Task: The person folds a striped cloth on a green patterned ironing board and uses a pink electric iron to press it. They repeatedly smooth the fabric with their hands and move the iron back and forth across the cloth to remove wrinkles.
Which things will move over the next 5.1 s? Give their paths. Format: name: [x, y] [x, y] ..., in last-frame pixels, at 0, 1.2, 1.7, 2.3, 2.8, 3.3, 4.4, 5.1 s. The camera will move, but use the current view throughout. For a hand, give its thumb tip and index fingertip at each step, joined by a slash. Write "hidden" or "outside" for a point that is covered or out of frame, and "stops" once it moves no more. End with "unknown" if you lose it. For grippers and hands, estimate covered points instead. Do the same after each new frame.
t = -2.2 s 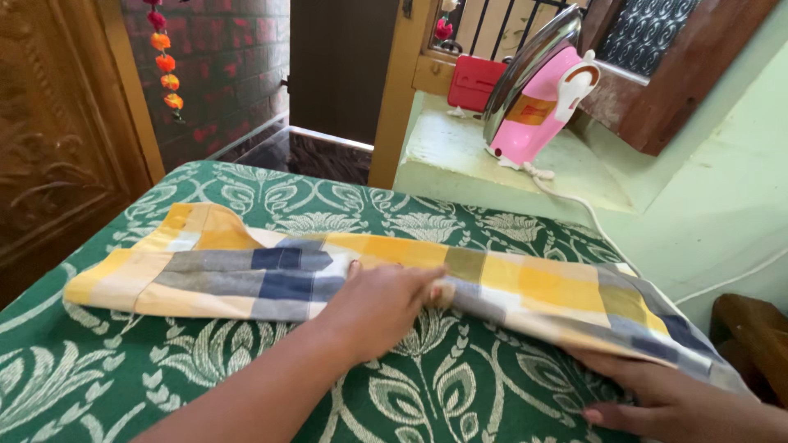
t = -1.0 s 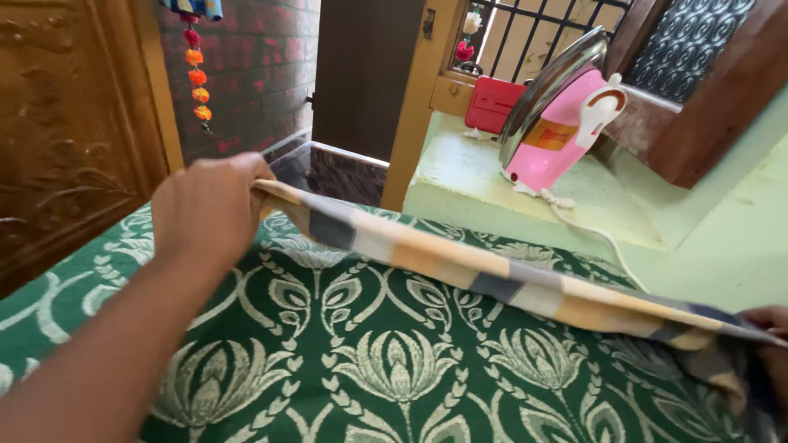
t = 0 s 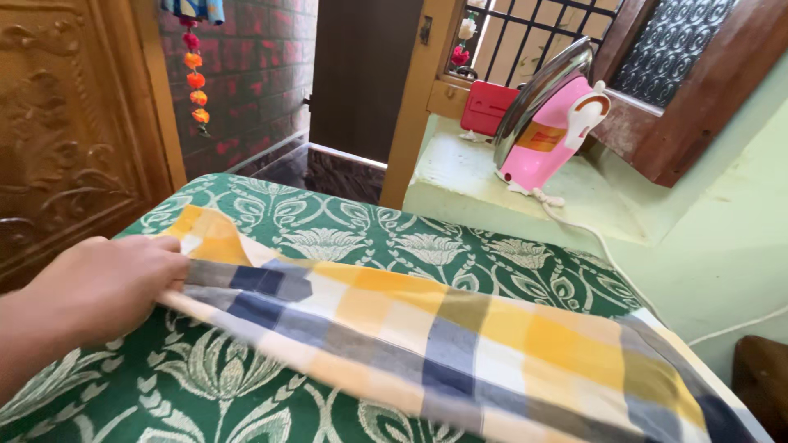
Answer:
yellow, grey and navy checked shirt: [412, 338] [407, 342] [400, 326] [397, 326] [387, 323] [396, 321] stops
left hand: [148, 293]/[168, 288] outside/[650, 429] [536, 337]/[520, 289] [507, 329]/[495, 284] [494, 330]/[487, 282] [210, 225]/[179, 207] [228, 200]/[212, 185] [561, 372]/[552, 324]
right hand: [626, 306]/[622, 287] [653, 355]/[648, 353] [623, 311]/[621, 277] outside/[664, 384] [618, 338]/[623, 299] [585, 335]/[594, 295] [586, 334]/[592, 296] [591, 345]/[593, 302]

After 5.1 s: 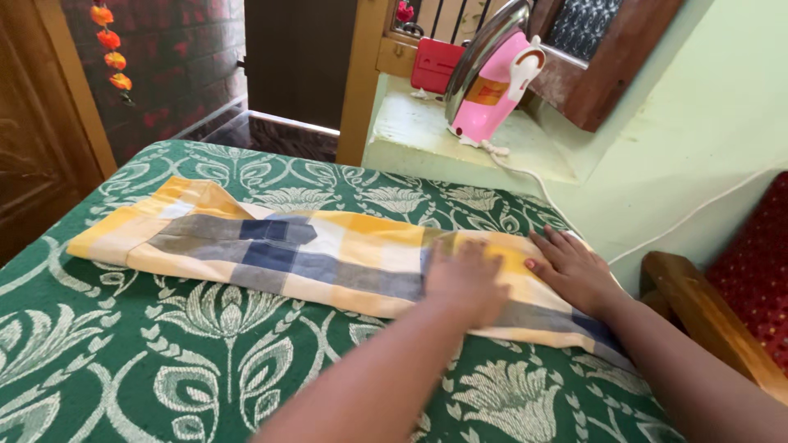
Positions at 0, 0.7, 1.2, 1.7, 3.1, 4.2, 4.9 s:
left hand: [505, 285]/[497, 251] [416, 262]/[400, 219] [388, 252]/[381, 206] [207, 227]/[188, 207] [172, 194]/[178, 192] [182, 159]/[165, 176] [147, 185]/[151, 179]
right hand: [528, 267]/[530, 234] [552, 313]/[543, 277] [406, 260]/[401, 223] [340, 270]/[330, 228] [326, 266]/[316, 226] [233, 213]/[237, 207] [251, 222]/[233, 211]

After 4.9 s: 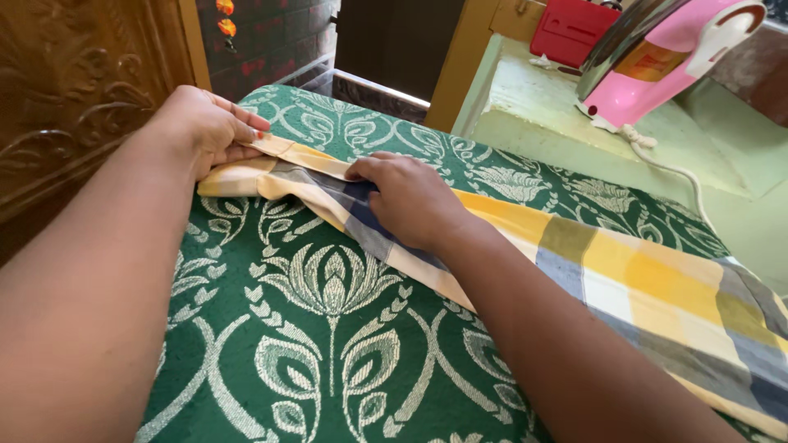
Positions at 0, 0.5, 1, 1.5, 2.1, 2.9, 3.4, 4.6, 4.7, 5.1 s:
left hand: [260, 133]/[265, 126] [267, 144]/[274, 129] [304, 149]/[298, 149] [344, 167]/[354, 146] [312, 140]/[321, 131] [283, 137]/[277, 111] [277, 145]/[284, 138] [276, 121]/[274, 143] [280, 137]/[276, 150] [274, 137]/[245, 144]
right hand: [372, 192]/[352, 175] [382, 219]/[371, 186] [385, 222]/[371, 187] [363, 243]/[349, 195] [360, 252]/[342, 205] [348, 189]/[356, 148] [310, 144]/[300, 135] [275, 163]/[275, 155] [291, 197]/[290, 163] [498, 311]/[504, 290]

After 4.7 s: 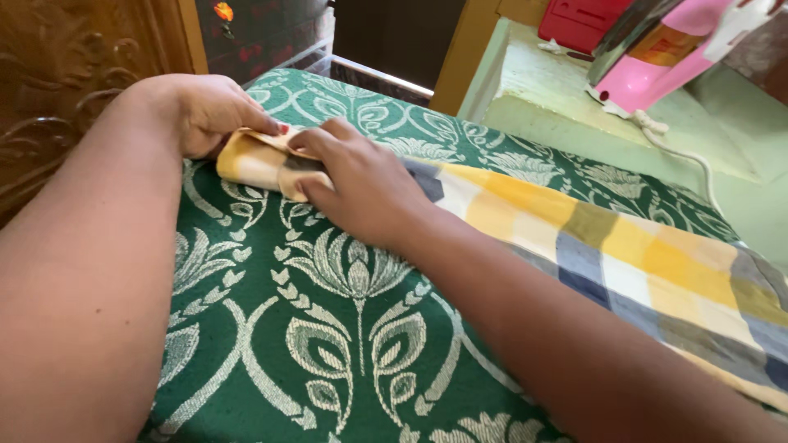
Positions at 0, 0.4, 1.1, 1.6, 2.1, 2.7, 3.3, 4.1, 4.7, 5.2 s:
yellow, grey and navy checked shirt: [505, 228] [503, 233] [494, 255] [497, 259] [492, 257] [484, 255] [493, 259] [501, 275] [526, 269] [505, 265]
left hand: [284, 124]/[280, 137] [278, 124]/[247, 131] [261, 127]/[240, 133] [285, 122]/[301, 115] [275, 124]/[260, 116] [431, 230]/[428, 183] [413, 219]/[400, 171] [520, 269]/[514, 221] [708, 346]/[714, 336] [737, 332]/[733, 297]
right hand: [302, 182]/[301, 148] [512, 293]/[516, 273] [515, 293]/[496, 241] [478, 311]/[452, 240] [480, 307]/[454, 237] [604, 297]/[596, 247] outside [613, 300]/[604, 247] [773, 321]/[757, 313] outside

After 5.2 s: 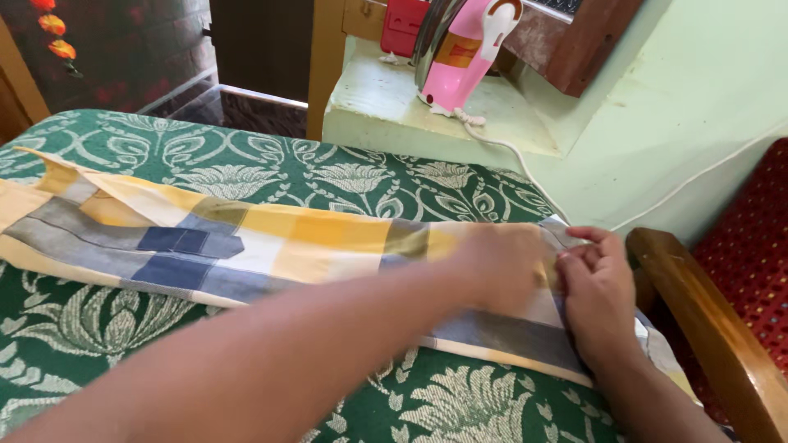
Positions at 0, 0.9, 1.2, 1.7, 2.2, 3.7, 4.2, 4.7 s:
pink electric iron: [463, 47] [463, 47] [469, 41] [468, 46] [543, 147] [616, 373] [580, 299] [551, 279]
left hand: [528, 284]/[531, 254] [482, 285]/[478, 242] [486, 283]/[476, 234] [480, 285]/[466, 229] [461, 265]/[449, 207] [453, 262]/[442, 221] [448, 257]/[436, 215] [404, 268]/[392, 220]
right hand: [564, 259]/[568, 238] [509, 264]/[489, 241] [469, 62]/[503, 36] [475, 23]/[483, 35] [524, 98]/[541, 112] [601, 300]/[580, 223] [568, 240]/[561, 184] [539, 222]/[535, 176]

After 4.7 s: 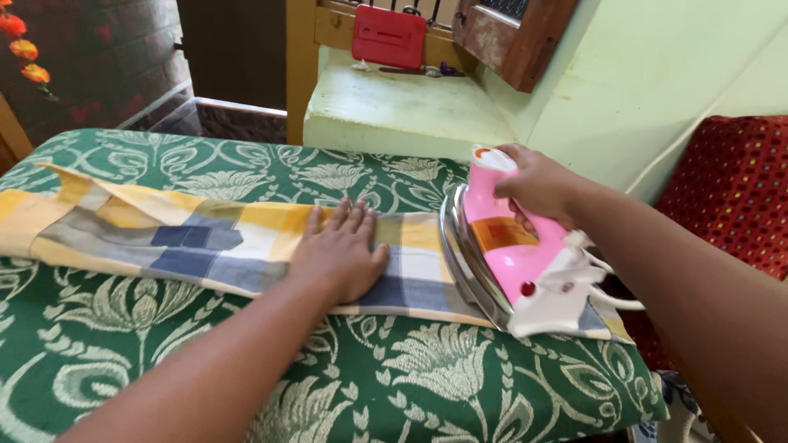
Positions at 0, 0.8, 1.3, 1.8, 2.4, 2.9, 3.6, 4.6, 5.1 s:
yellow, grey and navy checked shirt: [302, 258] [314, 254] [301, 256] [335, 256] [320, 256] [266, 261] [312, 256] [326, 257] [326, 257]
pink electric iron: [511, 244] [418, 257] [412, 258] [551, 262] [493, 294] [343, 257] [483, 305] [457, 250] [338, 223]
left hand: [385, 244]/[372, 206] [239, 202]/[227, 198] [227, 196]/[214, 197] [228, 195]/[217, 197] [221, 193]/[216, 194] [182, 176]/[203, 168] [224, 200]/[215, 198] [272, 211]/[270, 183] [177, 159]/[170, 132]
right hand: [495, 196]/[490, 158] [395, 206]/[379, 151] [388, 208]/[363, 148] [528, 209]/[520, 166] [455, 257]/[419, 196] [294, 235]/[254, 174] [446, 271]/[410, 215] [423, 200]/[416, 151] [293, 172]/[283, 127]

